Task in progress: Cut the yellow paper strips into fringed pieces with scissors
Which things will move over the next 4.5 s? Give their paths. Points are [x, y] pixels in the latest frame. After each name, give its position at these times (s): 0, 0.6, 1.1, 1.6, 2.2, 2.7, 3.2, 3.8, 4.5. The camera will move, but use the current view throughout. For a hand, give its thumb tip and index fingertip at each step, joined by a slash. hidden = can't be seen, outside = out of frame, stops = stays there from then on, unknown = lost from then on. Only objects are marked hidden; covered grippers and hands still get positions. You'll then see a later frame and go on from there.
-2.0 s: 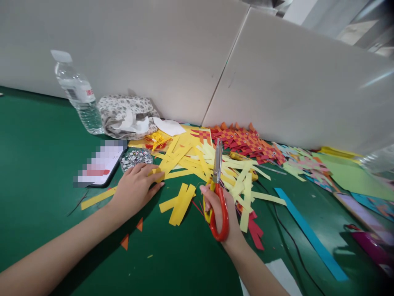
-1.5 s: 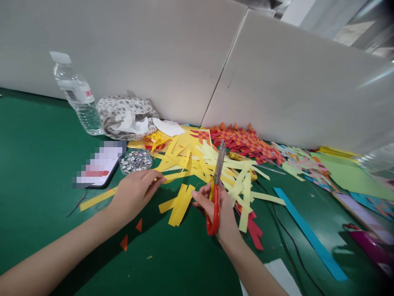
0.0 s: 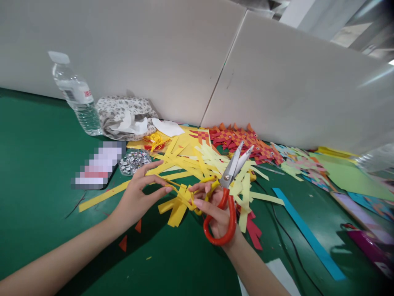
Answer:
red and yellow scissors: [223, 187] [220, 188] [224, 187] [226, 186] [225, 186] [218, 186] [215, 186] [211, 189] [207, 191]
yellow paper strip: [183, 194] [184, 191] [185, 193] [186, 191] [186, 190] [181, 188] [178, 186] [176, 187] [176, 189]
left hand: [170, 186]/[167, 189] [174, 191]/[162, 193] [176, 190]/[156, 190] [173, 186]/[156, 190] [172, 184]/[154, 186] [168, 178]/[150, 182] [169, 183]/[152, 181] [168, 182]/[164, 172] [169, 181]/[165, 183]
right hand: [198, 199]/[208, 195] [189, 200]/[208, 192] [195, 192]/[211, 190] [199, 189]/[211, 188] [196, 191]/[210, 188] [196, 189]/[202, 191] [190, 195]/[203, 192] [187, 199]/[199, 195] [185, 200]/[198, 197]

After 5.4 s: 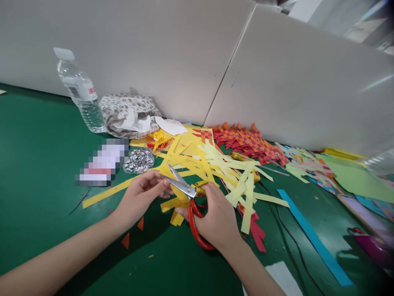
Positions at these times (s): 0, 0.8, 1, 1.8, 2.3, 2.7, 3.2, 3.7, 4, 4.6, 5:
red and yellow scissors: [193, 199] [193, 198] [194, 198] [193, 200] [200, 195] [192, 199] stops
left hand: [173, 181]/[168, 183] [172, 181]/[168, 185] [172, 182]/[167, 186] [174, 186]/[169, 187] [176, 184]/[168, 184] [171, 179]/[166, 181] [171, 180]/[166, 182] [175, 183]/[169, 185] [175, 185]/[168, 185] [179, 191]/[172, 191] [172, 180]/[167, 181]
right hand: [182, 206]/[198, 195] [182, 207]/[201, 204] [181, 206]/[201, 206] [181, 209]/[200, 210] [187, 201]/[201, 201] [181, 208]/[197, 199] [180, 211]/[200, 211] [178, 211]/[198, 208] [179, 210]/[201, 213] [181, 208]/[201, 210] [181, 209]/[196, 199]

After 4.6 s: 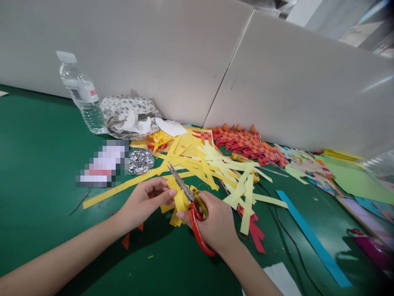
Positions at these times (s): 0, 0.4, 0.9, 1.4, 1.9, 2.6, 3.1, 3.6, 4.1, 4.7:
red and yellow scissors: [192, 202] [190, 200] [191, 201] [191, 202] [191, 202] [212, 189] [207, 194] stops
left hand: [179, 192]/[172, 192] [172, 181]/[167, 182] [170, 180]/[165, 182] [170, 179]/[164, 182] [173, 183]/[167, 184] [176, 185]/[168, 187] [178, 189]/[171, 191] [174, 185]/[174, 189] [183, 201]/[178, 204] [182, 202]/[179, 209]
right hand: [181, 209]/[200, 211] [180, 210]/[195, 200] [180, 210]/[199, 206] [180, 211]/[202, 212] [179, 212]/[200, 212] [192, 196]/[201, 201] [185, 213]/[196, 204] [185, 211]/[198, 202] stops

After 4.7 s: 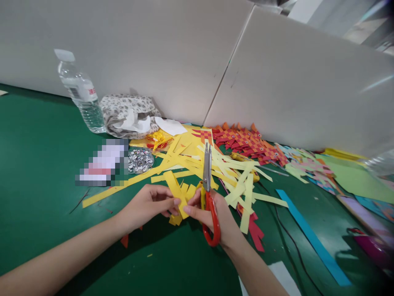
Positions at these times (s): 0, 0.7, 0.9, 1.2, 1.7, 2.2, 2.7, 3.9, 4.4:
red and yellow scissors: [207, 192] [207, 192] [207, 192] [207, 192] [207, 191] [209, 191] [208, 192] [191, 200] [191, 200]
yellow paper strip: [177, 193] [178, 195] [178, 195] [178, 194] [175, 191] [178, 187] [174, 187] [163, 169] [164, 171]
left hand: [182, 201]/[178, 208] [175, 185]/[171, 189] [174, 184]/[171, 189] [171, 181]/[169, 184] [166, 176]/[163, 177] [185, 211]/[178, 208] [184, 212]/[181, 205] [174, 184]/[169, 187] [175, 184]/[170, 187]

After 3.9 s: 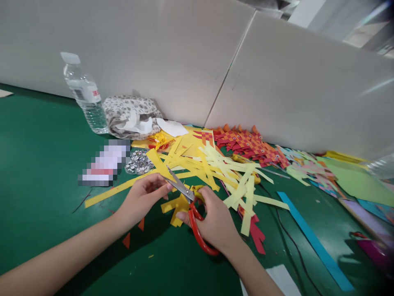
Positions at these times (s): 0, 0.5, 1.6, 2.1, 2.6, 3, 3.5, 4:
yellow paper strip: [165, 170] [166, 172] [162, 171] [163, 171] [166, 175] [168, 181] [174, 191] [171, 184]
left hand: [175, 185]/[171, 188] [177, 185]/[172, 189] [171, 179]/[166, 186] [172, 180]/[167, 188] [169, 178]/[166, 181] [169, 179]/[165, 185] [174, 185]/[168, 190] [171, 179]/[166, 186]

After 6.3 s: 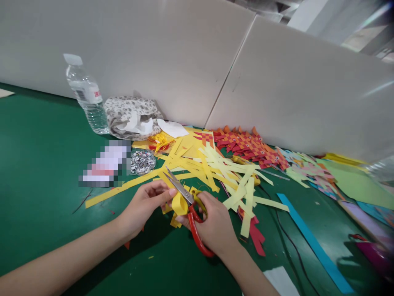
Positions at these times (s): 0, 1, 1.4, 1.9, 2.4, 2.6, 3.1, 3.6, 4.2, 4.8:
red and yellow scissors: [191, 205] [192, 204] [199, 201] [209, 194] [208, 194] [212, 191] [215, 188] [213, 188] [219, 188] [232, 187]
yellow paper strip: [178, 199] [178, 202] [178, 205] [179, 200] [180, 198] [179, 200] [177, 208] stops
yellow paper strip: [180, 177] [180, 177] [180, 177] [180, 177] [180, 177] [180, 177] [180, 177] [178, 179] [194, 194] [195, 194]
left hand: [177, 190]/[174, 194] [181, 196]/[176, 198] [183, 199]/[176, 203] [181, 196]/[174, 196] [179, 191]/[174, 193] [179, 194]/[174, 197] [164, 183]/[162, 178] [163, 183]/[162, 185] [183, 201]/[178, 194] [182, 205]/[176, 204]
right hand: [180, 213]/[198, 212] [180, 213]/[199, 215] [186, 207]/[205, 214] [182, 214]/[200, 205] [182, 214]/[198, 204] [187, 204]/[201, 201] [195, 194]/[205, 195] [194, 196]/[204, 196] [196, 195]/[209, 191] [207, 189]/[217, 191]

